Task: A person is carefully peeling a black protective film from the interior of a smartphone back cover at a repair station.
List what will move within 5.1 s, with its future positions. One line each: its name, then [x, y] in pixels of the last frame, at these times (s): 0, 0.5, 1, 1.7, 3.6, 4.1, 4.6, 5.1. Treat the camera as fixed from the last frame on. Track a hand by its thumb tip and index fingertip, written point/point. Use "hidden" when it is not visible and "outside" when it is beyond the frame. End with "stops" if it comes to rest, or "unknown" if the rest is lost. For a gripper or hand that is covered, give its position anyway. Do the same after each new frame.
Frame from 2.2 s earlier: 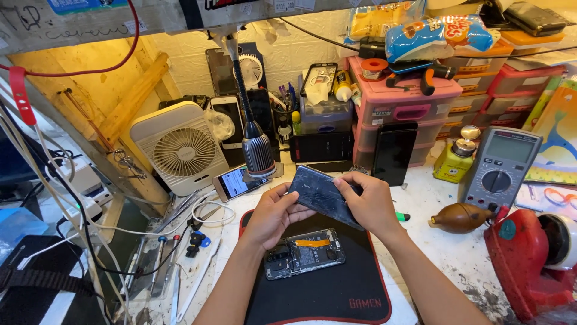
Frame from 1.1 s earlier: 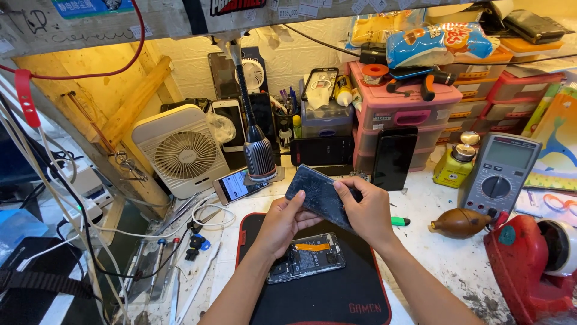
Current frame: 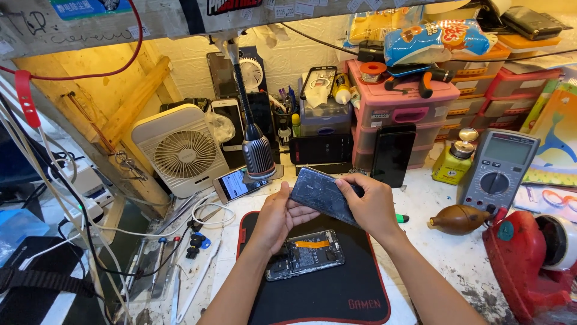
dark blue smartphone back cover: [325, 195] [325, 191] [323, 201] [317, 187] [314, 179] [321, 186] [311, 173] [317, 180]
small piece of clear tape: hidden hidden hidden hidden hidden hidden [370, 141] [371, 153]
left hand: [288, 184]/[308, 187] [307, 198]/[314, 190] [308, 198]/[314, 191] [282, 185]/[296, 179] [278, 181]/[286, 173] [283, 183]/[293, 178] [275, 180]/[282, 173] [284, 183]/[291, 176]
right hand: [339, 177]/[337, 180] [339, 177]/[338, 180] [333, 183]/[332, 189] [497, 218]/[499, 205] unknown

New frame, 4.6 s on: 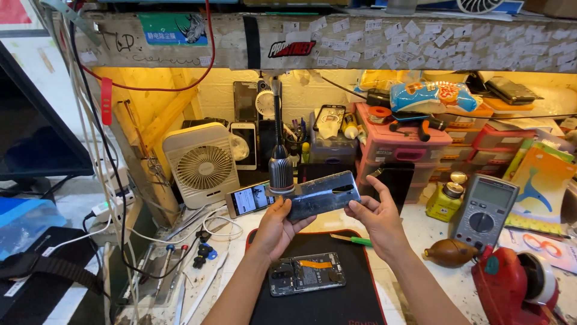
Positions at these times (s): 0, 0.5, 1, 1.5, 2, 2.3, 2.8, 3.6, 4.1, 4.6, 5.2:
dark blue smartphone back cover: [322, 195] [326, 203] [329, 203] [327, 201] [329, 205] [335, 205] [330, 202] [323, 198] [338, 207] [339, 202] [342, 206]
small piece of clear tape: [377, 172] [376, 183] [380, 183] [383, 184] [382, 182] [391, 184] [389, 184] [396, 182] [401, 182] hidden hidden
left hand: [289, 198]/[295, 193] [296, 202]/[302, 197] [301, 206]/[309, 200] [296, 205]/[304, 199] [301, 206]/[308, 201] [308, 210]/[315, 204] [304, 207]/[309, 200] [298, 201]/[298, 193] [311, 214]/[317, 206] [314, 220]/[316, 206] [321, 227]/[324, 212]
right hand: [352, 207]/[370, 180] [350, 217]/[369, 187] [353, 213]/[371, 187] [365, 206]/[374, 187] [353, 213]/[375, 184] [360, 211]/[381, 187] [372, 204]/[380, 188] [348, 216]/[367, 189] [371, 207]/[393, 184] [345, 218]/[338, 218] [329, 219]/[324, 225]

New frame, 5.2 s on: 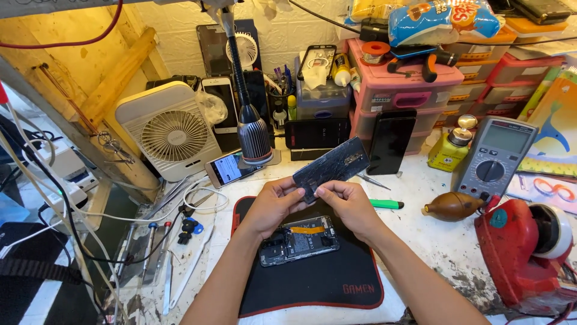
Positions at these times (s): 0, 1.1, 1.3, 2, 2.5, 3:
right hand: [316, 185]/[310, 191] [317, 187]/[313, 192] [318, 188]/[315, 192] [319, 186]/[321, 194] [332, 176]/[334, 195] [323, 181]/[322, 196]

